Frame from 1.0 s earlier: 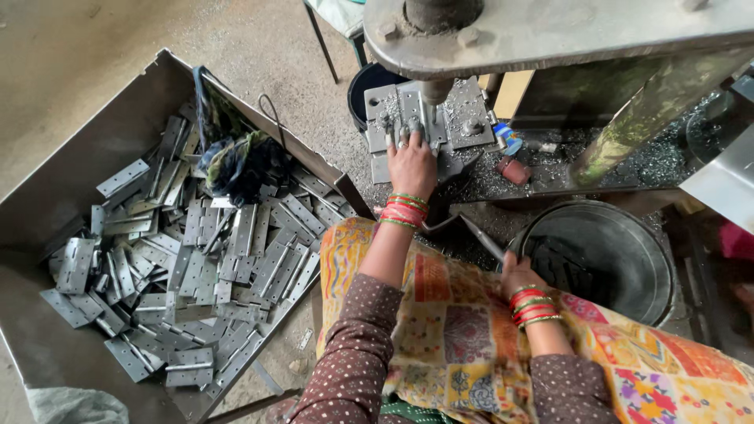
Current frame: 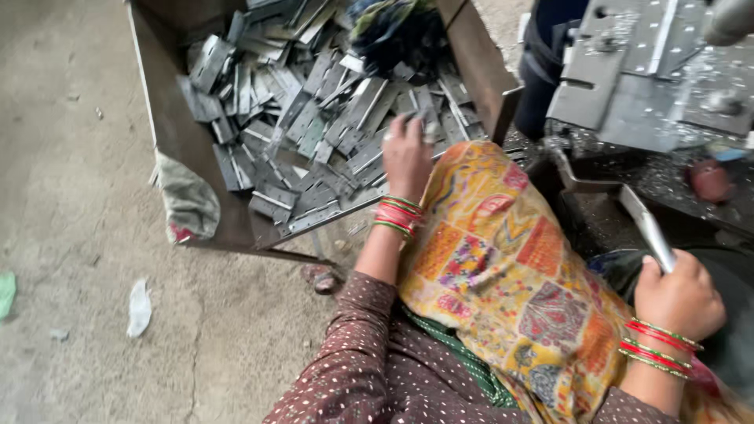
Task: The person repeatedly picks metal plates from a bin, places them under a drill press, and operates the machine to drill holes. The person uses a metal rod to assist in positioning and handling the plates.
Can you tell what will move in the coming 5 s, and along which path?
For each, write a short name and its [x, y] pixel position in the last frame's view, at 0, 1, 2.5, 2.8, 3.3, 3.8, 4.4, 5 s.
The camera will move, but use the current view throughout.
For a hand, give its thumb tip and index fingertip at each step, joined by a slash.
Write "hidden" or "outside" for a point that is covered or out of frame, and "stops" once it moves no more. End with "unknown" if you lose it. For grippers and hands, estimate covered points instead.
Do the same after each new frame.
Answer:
metal lever handle: [648, 230] [641, 230] [622, 239] [598, 245] [617, 237] [618, 232] [610, 237] [616, 240]
steel hinge plate: hidden [393, 174] [607, 104] [614, 96] [608, 88] [616, 73] [616, 59] [604, 99]
left hand: [431, 136]/[424, 115] [376, 177]/[375, 158] [623, 148]/[598, 127] [595, 146]/[594, 124] [593, 131]/[592, 121] [595, 125]/[590, 125] [598, 98]/[593, 104] [585, 155]/[581, 149]
right hand: [651, 271]/[668, 273] [636, 268]/[668, 267] [612, 276]/[643, 266] [580, 291]/[616, 278] [605, 279]/[635, 276] [604, 279]/[634, 273] [597, 282]/[628, 275] [616, 272]/[639, 272]

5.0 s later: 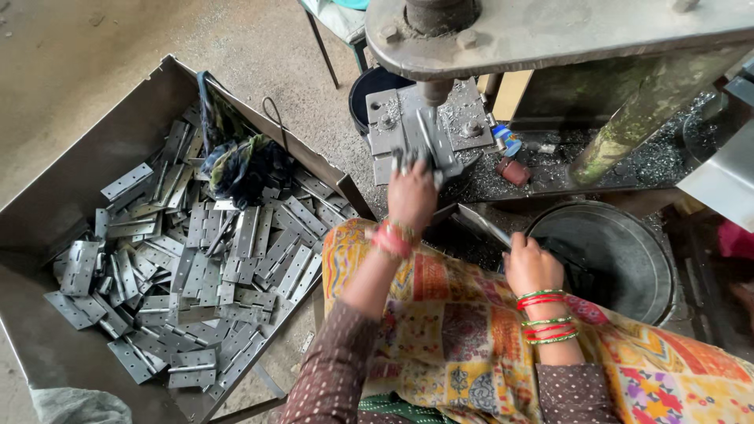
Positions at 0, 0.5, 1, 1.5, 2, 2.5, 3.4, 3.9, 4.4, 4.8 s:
metal lever handle: [490, 228] [492, 228] [494, 229] [493, 230] [493, 226] [492, 230] [491, 239] [513, 213] [505, 210] [504, 212]
steel hinge plate: [426, 135] [433, 137] [403, 148] [433, 144] [427, 134] [425, 129] [420, 104] [422, 94] stops
left hand: [430, 180]/[426, 176] [430, 171]/[428, 166] [414, 170]/[387, 152] [443, 172]/[429, 159] [434, 169]/[426, 159] [430, 164]/[425, 159] [426, 154]/[422, 148] [286, 239]/[271, 222] [290, 239]/[286, 226] [291, 240]/[290, 232]
right hand: [504, 252]/[518, 245] [504, 251]/[519, 245] [505, 250]/[519, 246] [511, 257]/[519, 247] [507, 265]/[522, 250] [502, 267]/[520, 252] [499, 277]/[516, 254] [535, 243]/[545, 238] [529, 243]/[538, 233] [518, 240]/[531, 232]

